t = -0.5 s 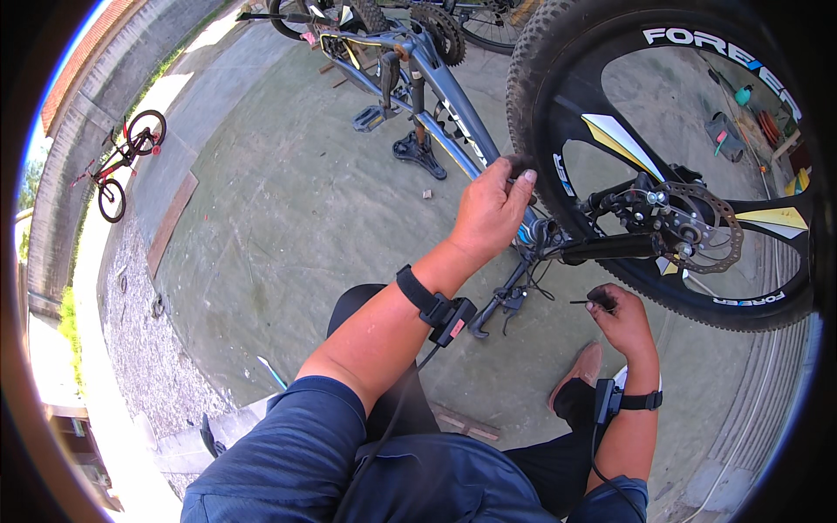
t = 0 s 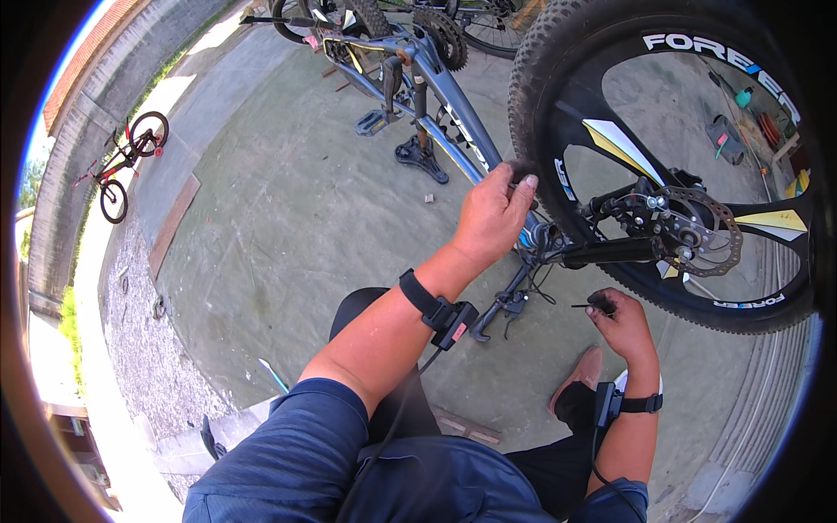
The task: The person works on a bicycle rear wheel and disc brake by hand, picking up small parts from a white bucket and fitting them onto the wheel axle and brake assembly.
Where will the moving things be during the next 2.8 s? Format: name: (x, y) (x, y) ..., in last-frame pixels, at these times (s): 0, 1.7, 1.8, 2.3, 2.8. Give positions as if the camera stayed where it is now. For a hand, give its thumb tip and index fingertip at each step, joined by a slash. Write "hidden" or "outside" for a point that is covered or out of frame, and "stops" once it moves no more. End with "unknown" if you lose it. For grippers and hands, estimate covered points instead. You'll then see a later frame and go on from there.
black folding hex key tool: (600, 303) (601, 305) (605, 305) (682, 336) (670, 407)
right hand: (591, 312)/(595, 301) (592, 313)/(597, 300) (596, 312)/(600, 301) (687, 325)/(685, 324) (680, 396)/(677, 396)

